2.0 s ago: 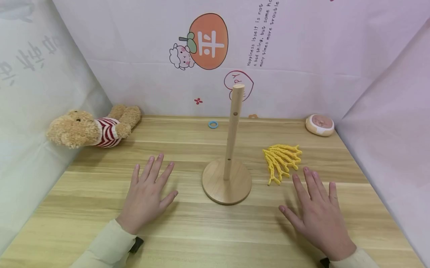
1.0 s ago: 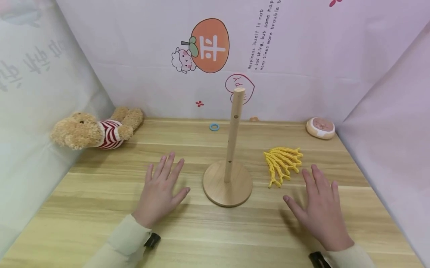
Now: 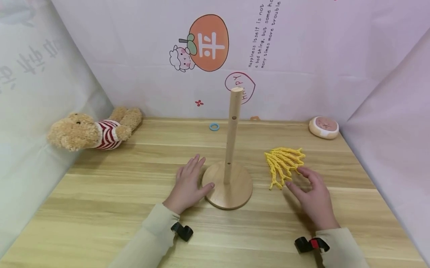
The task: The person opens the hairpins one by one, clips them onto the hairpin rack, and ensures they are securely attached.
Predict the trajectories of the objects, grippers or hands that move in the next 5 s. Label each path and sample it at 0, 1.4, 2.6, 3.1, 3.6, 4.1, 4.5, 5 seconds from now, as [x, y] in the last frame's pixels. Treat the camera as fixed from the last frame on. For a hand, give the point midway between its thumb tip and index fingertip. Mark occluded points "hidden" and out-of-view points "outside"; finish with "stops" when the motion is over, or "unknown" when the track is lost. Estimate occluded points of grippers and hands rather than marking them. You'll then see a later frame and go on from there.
yellow alligator hair clip: [285, 164] [283, 163] [295, 168] [298, 163] [270, 167] [257, 172] [248, 178] [241, 181]
right hand: [297, 174] [300, 170] [308, 177] [310, 171] [286, 174] [274, 181] [265, 187] [254, 190]

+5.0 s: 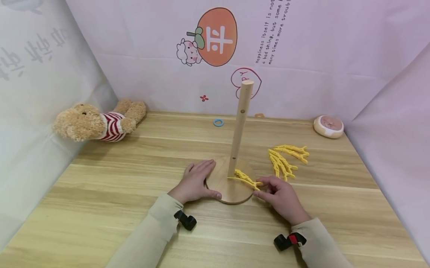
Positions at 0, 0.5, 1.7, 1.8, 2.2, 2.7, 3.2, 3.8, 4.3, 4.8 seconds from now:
yellow alligator hair clip: [245, 178] [236, 176] stops
yellow alligator hair clip: [282, 165] [282, 165] [282, 165] [282, 165] [282, 165] [282, 165] [282, 165] [282, 164] [288, 165] [291, 168]
right hand: [258, 187] [247, 181] [251, 176] [251, 176] [257, 177] [270, 175] [280, 173] [288, 173] [300, 173] [303, 178]

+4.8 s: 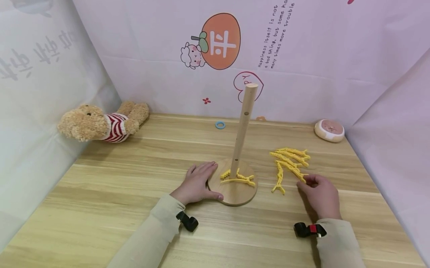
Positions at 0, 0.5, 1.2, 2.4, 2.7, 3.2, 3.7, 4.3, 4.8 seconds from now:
yellow alligator hair clip: [293, 170] [293, 170] [291, 170] [281, 162] [273, 161] [258, 165] [252, 169] [249, 168] [245, 167]
right hand: [304, 180] [306, 178] [303, 182] [298, 171] [292, 173] [278, 178] [271, 180] [267, 174] [264, 169]

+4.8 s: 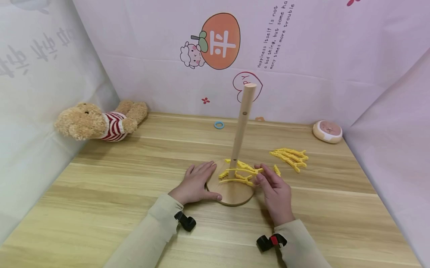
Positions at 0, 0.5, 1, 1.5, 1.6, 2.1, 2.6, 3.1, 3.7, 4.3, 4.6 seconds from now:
yellow alligator hair clip: [244, 167] [242, 166] [238, 167] [238, 167] [238, 167] [237, 173] stops
yellow alligator hair clip: [277, 170] [277, 170] [277, 170] [277, 170] [277, 170] [277, 170] [277, 170] [277, 170] [277, 170] [269, 179] [273, 180]
right hand: [263, 170] [262, 168] [256, 169] [254, 170] [254, 170] [251, 175] [252, 174] [253, 178] [256, 176] [281, 175] [294, 176]

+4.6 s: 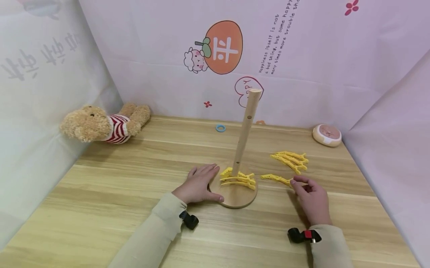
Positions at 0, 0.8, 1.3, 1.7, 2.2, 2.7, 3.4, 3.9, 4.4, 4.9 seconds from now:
yellow alligator hair clip: [278, 179] [280, 177] [271, 173] [265, 172] [257, 170] [247, 170] [241, 170] stops
right hand: [295, 178] [295, 179] [290, 177] [287, 180] [277, 181] [266, 181] [258, 177] [261, 174] [273, 171] [295, 170]

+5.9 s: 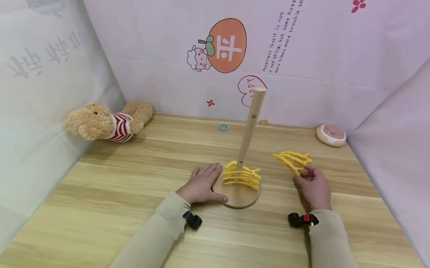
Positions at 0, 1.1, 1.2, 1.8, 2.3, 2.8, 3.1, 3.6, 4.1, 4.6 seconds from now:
yellow alligator hair clip: [290, 165] [297, 148] [296, 147] [284, 147] [272, 147] [254, 156] [250, 158] [246, 161] stops
right hand: [303, 171] [316, 155] [316, 154] [303, 155] [291, 161] [271, 167] [266, 170] [261, 171] stops

